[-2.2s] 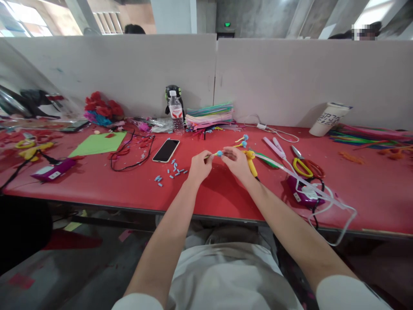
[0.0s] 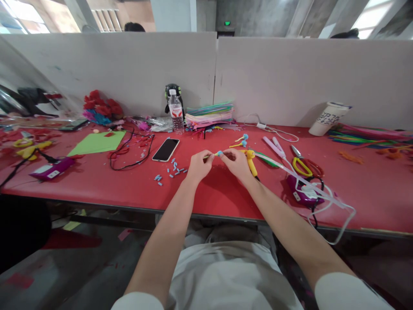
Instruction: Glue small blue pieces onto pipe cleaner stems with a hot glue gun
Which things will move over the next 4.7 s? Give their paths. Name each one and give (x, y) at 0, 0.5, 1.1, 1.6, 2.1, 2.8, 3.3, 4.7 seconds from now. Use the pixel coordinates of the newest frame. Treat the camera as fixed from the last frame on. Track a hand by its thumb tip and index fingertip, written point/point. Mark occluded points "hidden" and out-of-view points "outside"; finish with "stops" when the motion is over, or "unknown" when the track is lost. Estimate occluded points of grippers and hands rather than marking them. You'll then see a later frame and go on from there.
yellow pipe cleaner stem with blue flower head: (218, 154) (219, 154) (217, 153) (213, 150) (214, 150) (210, 159) stops
yellow hot glue gun: (250, 158) (250, 158) (250, 158) (250, 158) (246, 158) (235, 154) stops
right hand: (220, 155)/(222, 155) (221, 155)/(223, 156) (222, 156)/(221, 152) (222, 155)/(224, 163) (249, 171)/(262, 178) (228, 160)/(231, 164) (227, 161)/(232, 169) (228, 162)/(234, 172)

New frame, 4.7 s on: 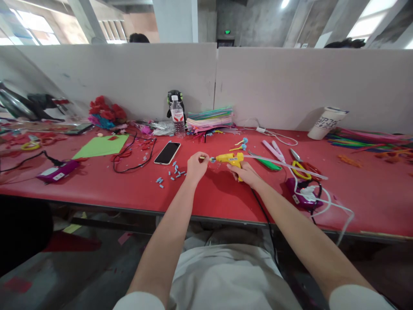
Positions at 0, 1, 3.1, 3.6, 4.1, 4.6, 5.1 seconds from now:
yellow pipe cleaner stem with blue flower head: (212, 160) (212, 160) (221, 135) (231, 133) (213, 137) (214, 151) (212, 152)
yellow hot glue gun: (234, 160) (234, 159) (247, 157) stops
left hand: (208, 158)/(209, 159) (207, 158)/(209, 159) (216, 149)/(218, 140) (219, 145)/(224, 136) (210, 152)/(212, 143) (209, 158)/(212, 154) (211, 161)/(214, 161)
right hand: (228, 165)/(234, 175) (229, 164)/(235, 175) (210, 167)/(210, 169) unknown

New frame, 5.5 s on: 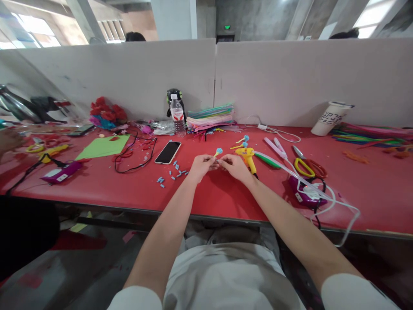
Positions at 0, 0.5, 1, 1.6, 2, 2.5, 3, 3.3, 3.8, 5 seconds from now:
right hand: (219, 161)/(220, 165) (218, 160)/(221, 164) (220, 160)/(219, 164) (223, 158)/(224, 161) (222, 158)/(223, 162) (223, 158)/(224, 162) (223, 158)/(224, 161) (225, 157)/(226, 157) (223, 160)/(223, 158) (246, 168)/(258, 173)

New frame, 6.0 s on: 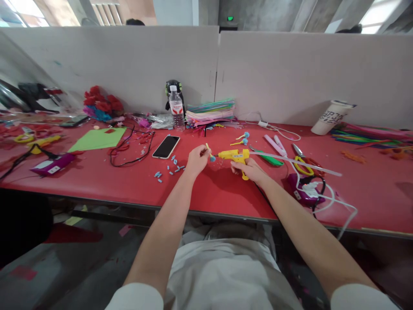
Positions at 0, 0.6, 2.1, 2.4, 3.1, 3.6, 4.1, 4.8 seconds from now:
yellow pipe cleaner stem with blue flower head: (211, 157) (212, 158) (209, 154) (211, 154) (216, 149) (229, 141) (227, 144) (226, 143)
yellow hot glue gun: (237, 157) (236, 159) (236, 159) (244, 150) (247, 153) stops
left hand: (210, 150)/(207, 156) (211, 151)/(208, 157) (206, 146)/(206, 153) (209, 147)/(208, 154) (214, 142)/(213, 150) (228, 133)/(227, 141) stops
right hand: (231, 163)/(234, 171) (231, 164)/(235, 173) (231, 165)/(233, 171) (238, 157)/(239, 154) (223, 183)/(225, 185) (177, 167)/(175, 167) (165, 168)/(168, 167) (156, 177)/(160, 175)

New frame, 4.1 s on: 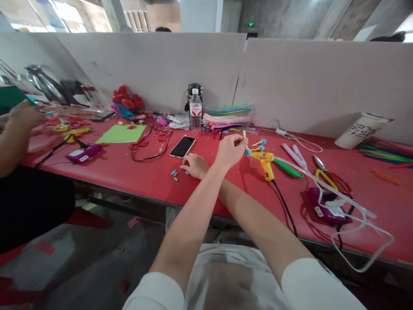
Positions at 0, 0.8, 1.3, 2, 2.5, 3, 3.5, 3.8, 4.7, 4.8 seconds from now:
yellow pipe cleaner stem with blue flower head: (247, 149) (246, 148) (246, 148) (222, 146) (229, 162) stops
left hand: (248, 140)/(247, 148) (247, 139)/(245, 147) (246, 140)/(245, 148) (222, 139)/(221, 146) (230, 157)/(227, 162) (231, 156)/(226, 161) (234, 156)/(229, 162) (233, 156)/(230, 161) (230, 153)/(227, 160) (230, 153)/(227, 160)
right hand: (181, 166)/(184, 166) (173, 175)/(176, 173) (174, 173)/(177, 172) (229, 168)/(230, 170) (237, 158)/(237, 160) (236, 157)/(235, 159) (235, 157)/(235, 159) (236, 156)/(236, 159) (238, 163)/(237, 165) (236, 164)/(236, 166)

